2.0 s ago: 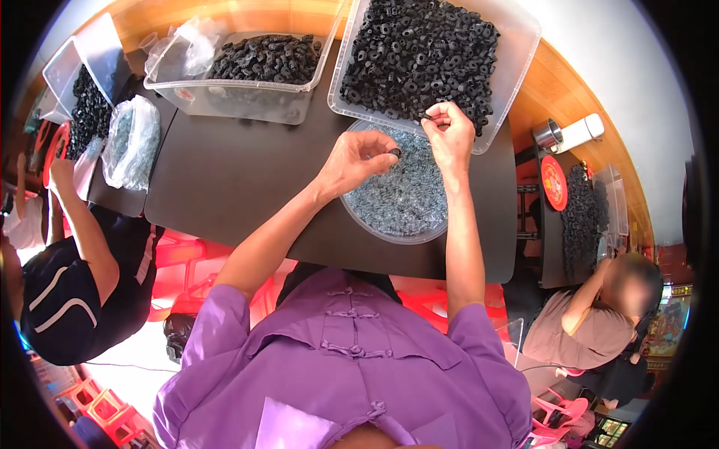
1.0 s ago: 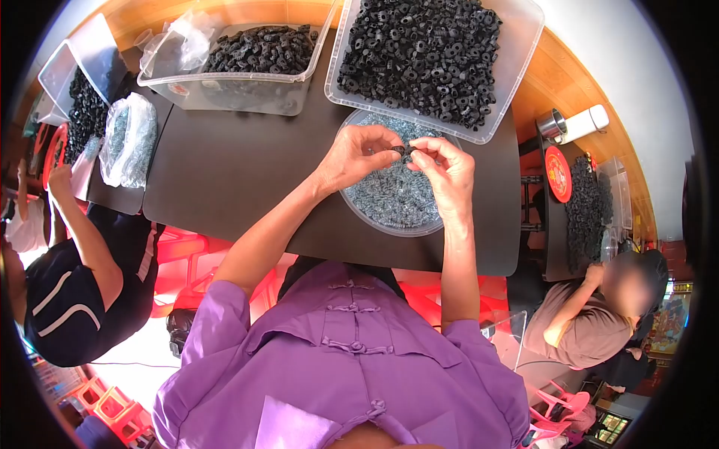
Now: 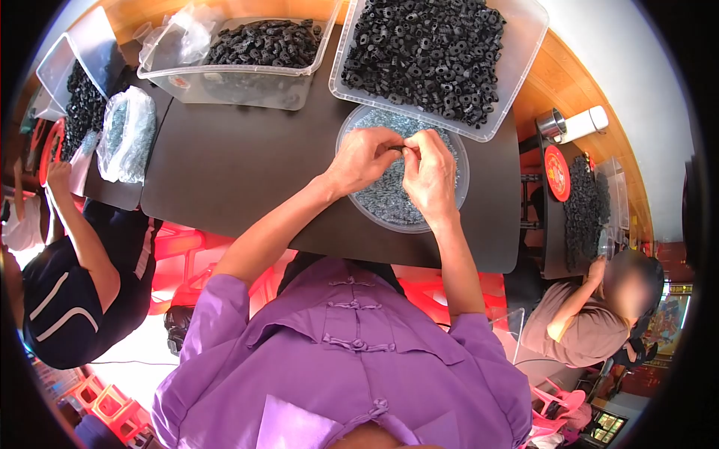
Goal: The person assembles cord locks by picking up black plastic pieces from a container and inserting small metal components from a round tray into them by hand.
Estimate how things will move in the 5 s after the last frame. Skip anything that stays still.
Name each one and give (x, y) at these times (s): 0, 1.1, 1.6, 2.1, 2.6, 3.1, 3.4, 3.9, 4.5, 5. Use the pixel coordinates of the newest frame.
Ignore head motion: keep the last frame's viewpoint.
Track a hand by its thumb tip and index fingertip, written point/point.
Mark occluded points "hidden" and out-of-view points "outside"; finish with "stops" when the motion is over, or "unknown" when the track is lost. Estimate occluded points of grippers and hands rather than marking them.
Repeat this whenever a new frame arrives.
black cord lock housing: hidden hidden hidden hidden hidden (397, 127) (397, 141) (390, 134) (390, 138) (393, 144)
left hand: (395, 155)/(397, 145) (394, 154)/(394, 153) (393, 153)/(393, 152) (253, 33)/(246, 13) (394, 112)/(398, 94) (397, 136)/(400, 124) (397, 152)/(398, 139) (391, 144)/(390, 132) (392, 147)/(389, 135) (395, 151)/(395, 140)
right hand: (409, 149)/(412, 148) (398, 159)/(412, 148) (391, 159)/(410, 144) (442, 167)/(446, 162) (428, 180)/(431, 175) (433, 154)/(437, 148) (429, 121)/(430, 115) (403, 158)/(406, 145) (409, 150)/(409, 146) (418, 143)/(418, 140)

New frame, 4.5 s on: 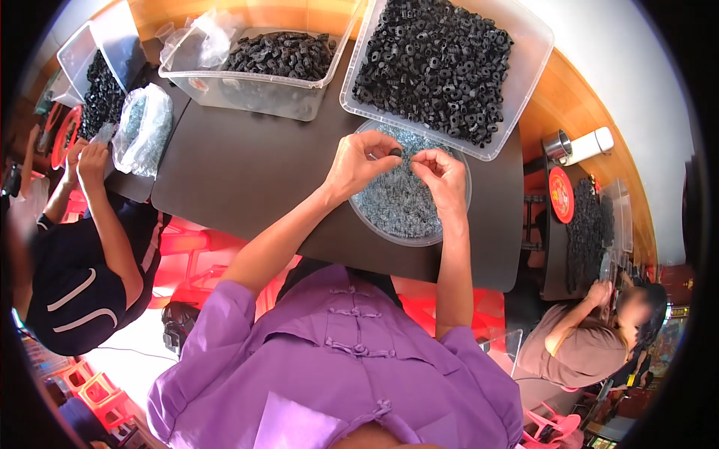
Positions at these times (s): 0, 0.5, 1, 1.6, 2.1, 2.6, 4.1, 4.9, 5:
black cord lock housing: (395, 153) (398, 158) (401, 156) (400, 152) (404, 164) (399, 150) (402, 154) (405, 164) (405, 166)
black cord lock plunger: hidden hidden hidden hidden hidden hidden (418, 112) (412, 161) (411, 164)
left hand: (397, 161)/(395, 150) (399, 165)/(400, 155) (401, 166)/(402, 155) (393, 151)/(396, 142) (404, 169)/(408, 164) (396, 153)/(399, 149) (400, 158)/(403, 152) (406, 168)/(407, 162) (405, 170)/(407, 165)
right hand: (414, 165)/(414, 161) (422, 159)/(422, 156) (417, 153)/(423, 151) (412, 159)/(417, 155) (412, 164)/(419, 163) (404, 114)/(393, 101) (416, 115)/(423, 112) (416, 163)/(415, 154) (416, 166)/(418, 161)

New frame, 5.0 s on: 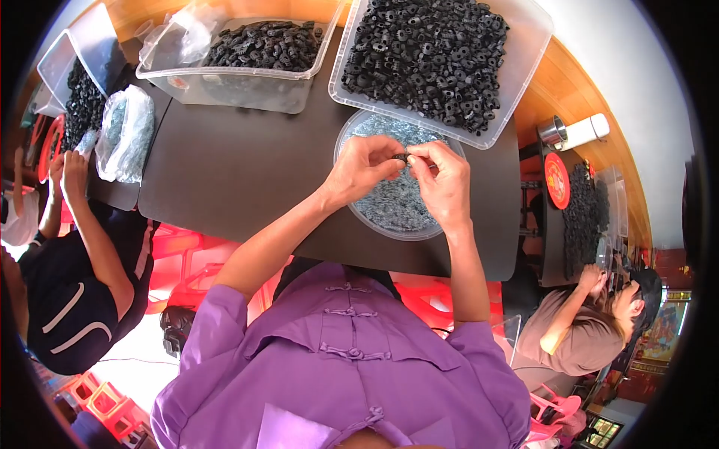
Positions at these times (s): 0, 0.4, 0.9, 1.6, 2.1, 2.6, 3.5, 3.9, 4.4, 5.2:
black cord lock housing: (400, 158) (396, 158) (399, 156) (403, 161) (399, 162) (279, 8) hidden hidden hidden hidden
black cord lock plunger: (407, 156) (403, 158) (405, 155) (406, 161) (357, 89) (284, 5) hidden hidden hidden hidden
black cord lock housing: hidden hidden hidden hidden hidden hidden hidden (398, 132) (407, 154) (411, 163)
left hand: (401, 163)/(402, 157) (397, 166)/(399, 158) (396, 164)/(396, 157) (398, 167)/(397, 163) (397, 167)/(396, 172) (281, 25)/(271, 8) (359, 85)/(365, 78) (392, 136)/(400, 128) (404, 153)/(407, 152) (408, 171)/(410, 159)
right hand: (412, 158)/(414, 153) (409, 158)/(414, 157) (400, 175)/(407, 147) (400, 171)/(413, 154) (395, 173)/(404, 154) (435, 186)/(441, 179) (437, 196)/(440, 193) (415, 194)/(416, 187) (429, 172)/(426, 167) (420, 160)/(425, 156)

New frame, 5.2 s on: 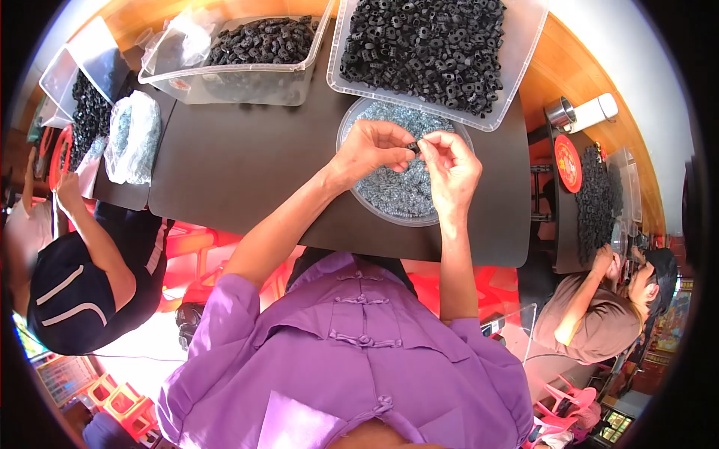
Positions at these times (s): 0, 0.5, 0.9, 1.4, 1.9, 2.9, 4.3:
black cord lock housing: (412, 147) (409, 139) (403, 132) (404, 132) (407, 138) (405, 148) (406, 150)
black cord lock plunger: hidden hidden hidden (419, 124) (415, 135) (411, 145) (410, 147)
left hand: (410, 155)/(412, 144) (407, 146)/(408, 137) (402, 138)/(402, 131) (403, 138)/(404, 130) (406, 144)/(409, 136) (405, 152)/(406, 144) (400, 148)/(399, 148)
right hand: (421, 143)/(427, 139) (426, 135)/(427, 123) (419, 112)/(425, 95) (424, 124)/(420, 112) (419, 136)/(419, 127) (417, 147)/(421, 146) (402, 155)/(418, 151)

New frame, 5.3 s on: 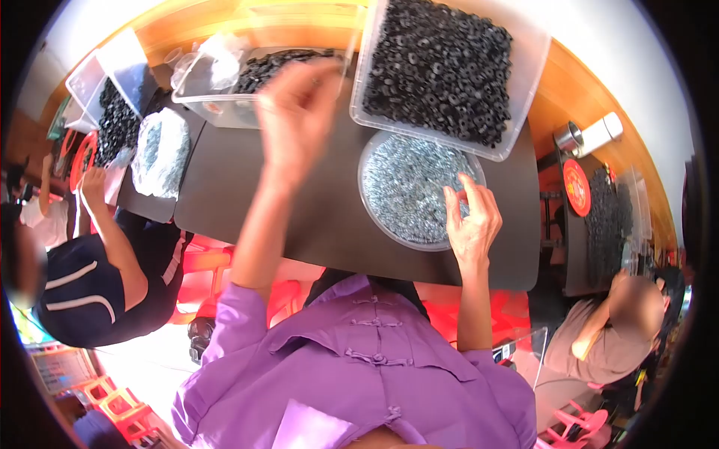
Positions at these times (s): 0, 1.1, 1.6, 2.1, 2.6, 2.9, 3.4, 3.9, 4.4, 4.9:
black cord lock housing: hidden hidden (447, 134) (412, 172) stops
small metal spring: hidden hidden hidden (443, 180) (436, 170) (435, 171) (434, 166) (423, 171) hidden hidden
left hand: (337, 81)/(338, 67) (456, 143)/(460, 142) (437, 136)/(450, 131) (412, 179)/(417, 168) (415, 181)/(417, 169) (413, 181)/(416, 166) (416, 181)/(415, 166) (416, 183)/(416, 166) (415, 183)/(420, 169) (416, 182)/(421, 170)
right hand: (447, 190)/(461, 177) (439, 210)/(442, 200) (432, 200)/(437, 196) (445, 177)/(442, 180) (438, 169)/(439, 171) (436, 171)/(439, 171) (436, 166)/(441, 167) (426, 172)/(431, 169) (437, 130)/(440, 121) (432, 122)/(435, 116)

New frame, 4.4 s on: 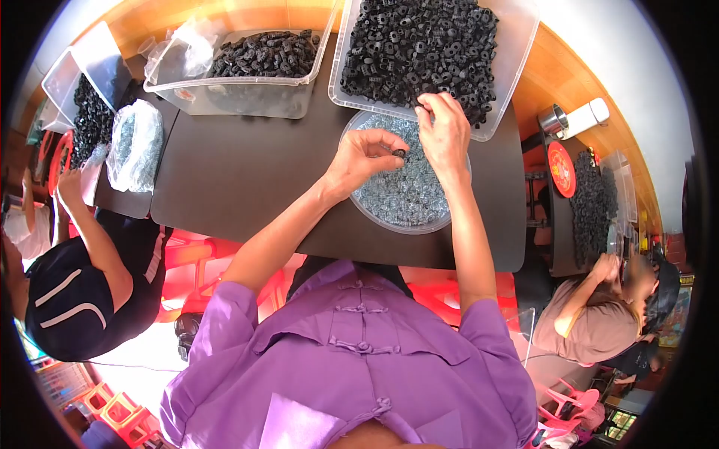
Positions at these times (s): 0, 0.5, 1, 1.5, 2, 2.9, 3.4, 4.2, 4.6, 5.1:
black cord lock plunger: hidden (413, 100) (416, 141) (413, 148) (408, 155) (401, 152) (401, 153) (402, 160) (402, 144) hidden
left hand: (398, 164)/(403, 150) (399, 163)/(404, 151) (399, 156)/(403, 142) (398, 160)/(402, 148) (400, 164)/(402, 154) (393, 161)/(396, 148) (393, 161)/(394, 152) (392, 163)/(393, 165) (391, 151)/(392, 150) (280, 34)/(270, 13)
right hand: (420, 109)/(423, 100) (414, 101)/(417, 96) (421, 142)/(416, 135) (414, 153)/(415, 142) (413, 156)/(414, 152) (403, 156)/(410, 148) (392, 167)/(405, 152) (395, 167)/(408, 163) (396, 167)/(415, 139) (438, 185)/(443, 179)

